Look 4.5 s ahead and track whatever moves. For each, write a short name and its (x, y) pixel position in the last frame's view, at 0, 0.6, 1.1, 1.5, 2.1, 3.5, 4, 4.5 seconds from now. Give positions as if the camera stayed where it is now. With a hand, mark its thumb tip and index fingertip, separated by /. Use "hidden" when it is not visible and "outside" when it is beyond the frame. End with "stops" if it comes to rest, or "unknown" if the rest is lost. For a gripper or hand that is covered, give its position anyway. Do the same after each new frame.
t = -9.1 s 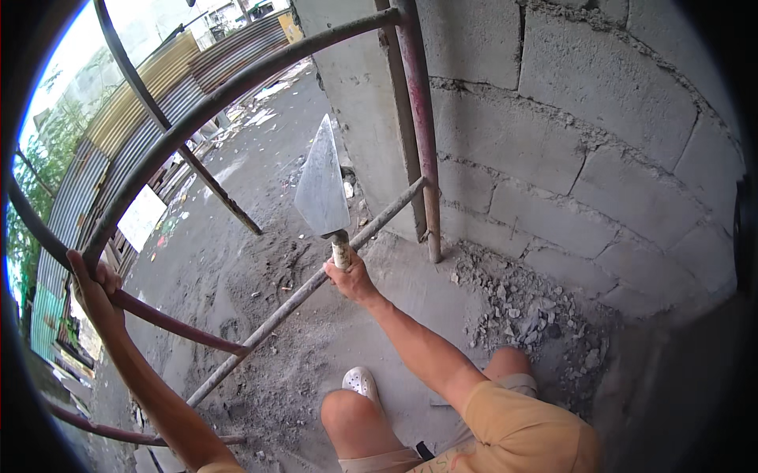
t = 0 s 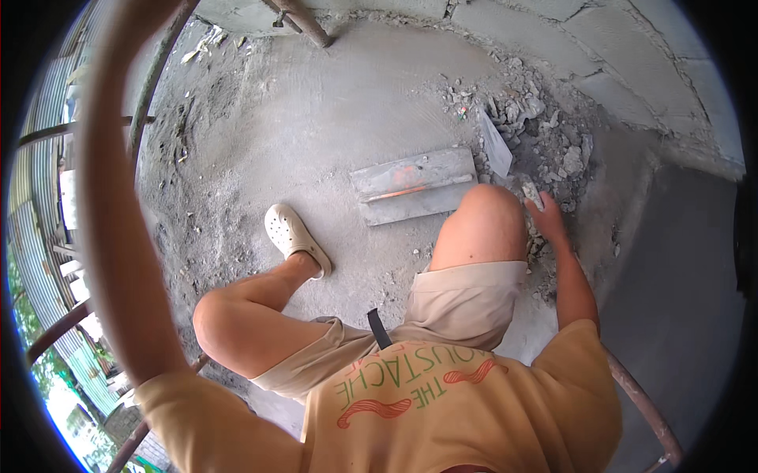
pointed trowel with white handle: (501, 157) (451, 123) (330, 197) (379, 173) (324, 172) (420, 233) (416, 237) (412, 247)
rectangular plastering float: (415, 186) (401, 201) (225, 235) (243, 231) (260, 262) (333, 191) (321, 188) (319, 185)
left hand: outside (402, 200)/(402, 189) (228, 228)/(221, 222) (222, 228)/(237, 231) (240, 265)/(250, 258) (333, 198)/(330, 192) (317, 193)/(314, 186) (317, 194)/(312, 185)
right hand: (526, 201)/(536, 191) (487, 167)/(491, 168) (375, 214)/(386, 204) (422, 207)/(431, 200) (362, 201)/(373, 198) (455, 257)/(463, 237) (446, 274)/(456, 265) (405, 287)/(422, 285)

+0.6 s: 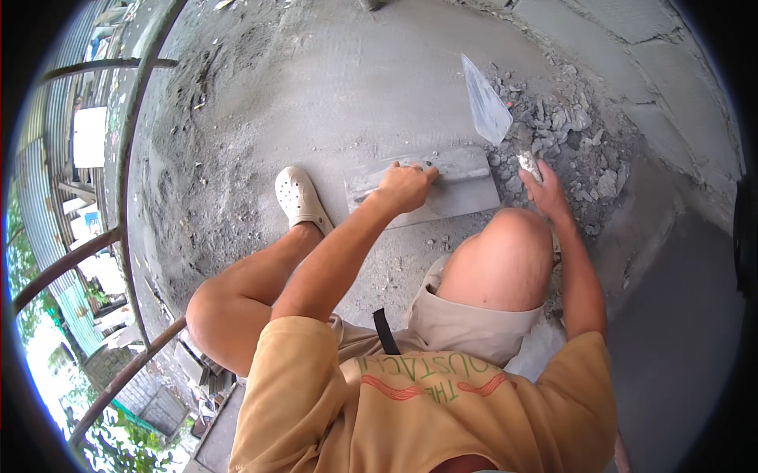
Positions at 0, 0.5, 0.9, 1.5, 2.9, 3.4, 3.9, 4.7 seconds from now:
pointed trowel with white handle: (494, 116) (348, 169) (406, 153) (346, 141) (441, 227) (436, 230) (426, 238) (592, 367)
rectangular plastering float: (423, 187) (229, 194) (248, 192) (262, 226) (351, 162) (340, 157) (337, 154) (332, 151)
left hand: (426, 187)/(428, 175) (233, 188)/(226, 180) (226, 185)/(242, 191) (240, 227)/(252, 220) (351, 170)/(348, 163) (335, 162)/(333, 154) (335, 163)/(330, 153) (328, 160)/(322, 151)
right hand: (523, 171)/(525, 172) (394, 195)/(407, 186) (446, 198)/(455, 192) (382, 178)/(394, 178) (474, 261)/(487, 242) (461, 276)/(473, 269) (412, 277)/(428, 278) (550, 387)/(564, 391)

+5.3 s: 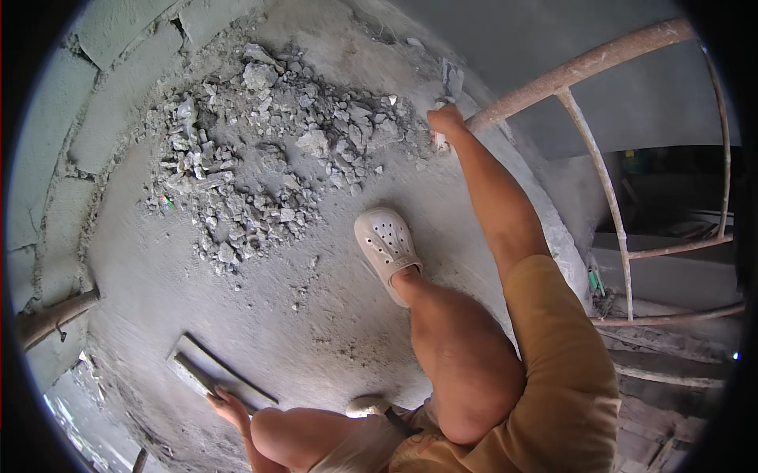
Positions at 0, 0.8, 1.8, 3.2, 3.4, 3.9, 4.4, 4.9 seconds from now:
pointed trowel with white handle: (451, 83) (423, 90) (378, 135) (461, 204) (462, 195) (451, 201) (429, 194) (431, 200)
right hand: (428, 114)/(439, 116) (429, 137)/(443, 125) (404, 184)/(407, 167) (464, 248)/(476, 241) (458, 238)/(470, 232) (454, 242)/(456, 247) (440, 223)/(430, 234) (441, 230)/(434, 245)

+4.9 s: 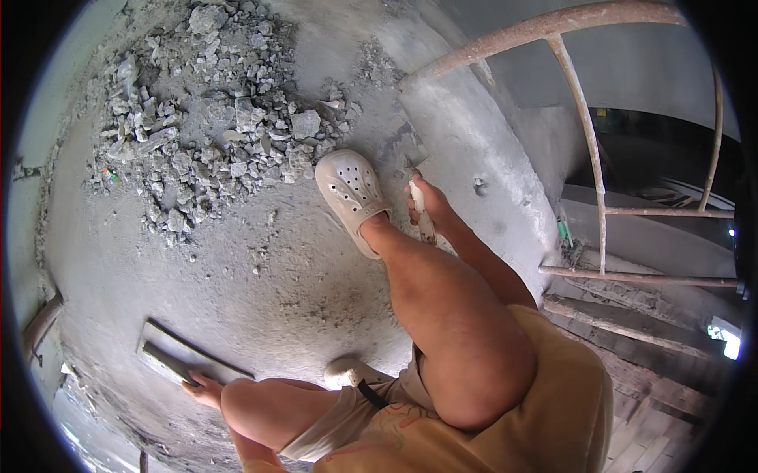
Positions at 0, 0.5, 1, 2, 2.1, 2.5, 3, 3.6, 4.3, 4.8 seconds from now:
pointed trowel with white handle: (402, 142) (364, 112) (444, 138) (445, 112) (444, 112) (449, 115) (402, 145) (374, 100) (371, 94) (363, 81)
right hand: (413, 174)/(406, 191) (377, 141)/(370, 156) (448, 187)/(455, 179) (459, 151)/(470, 134) (457, 151)/(467, 138) (459, 154)/(473, 143) (419, 178)/(420, 188) (377, 141)/(385, 139) (329, 89)/(323, 95) (328, 58)/(316, 69)

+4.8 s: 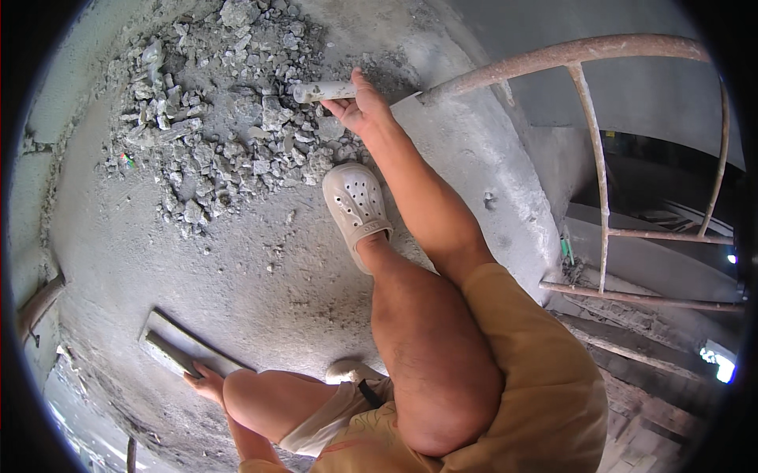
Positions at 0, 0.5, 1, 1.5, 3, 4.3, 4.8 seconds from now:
pointed trowel with white handle: (388, 92) (377, 88) (378, 93) (414, 60) (384, 37) (348, 112) (346, 2)
right hand: (357, 67)/(343, 76) (334, 90)/(326, 100) (363, 134)/(364, 138) (405, 100)/(421, 89) (388, 76)/(401, 64) (364, 164)/(377, 141) (361, 45)/(372, 30)

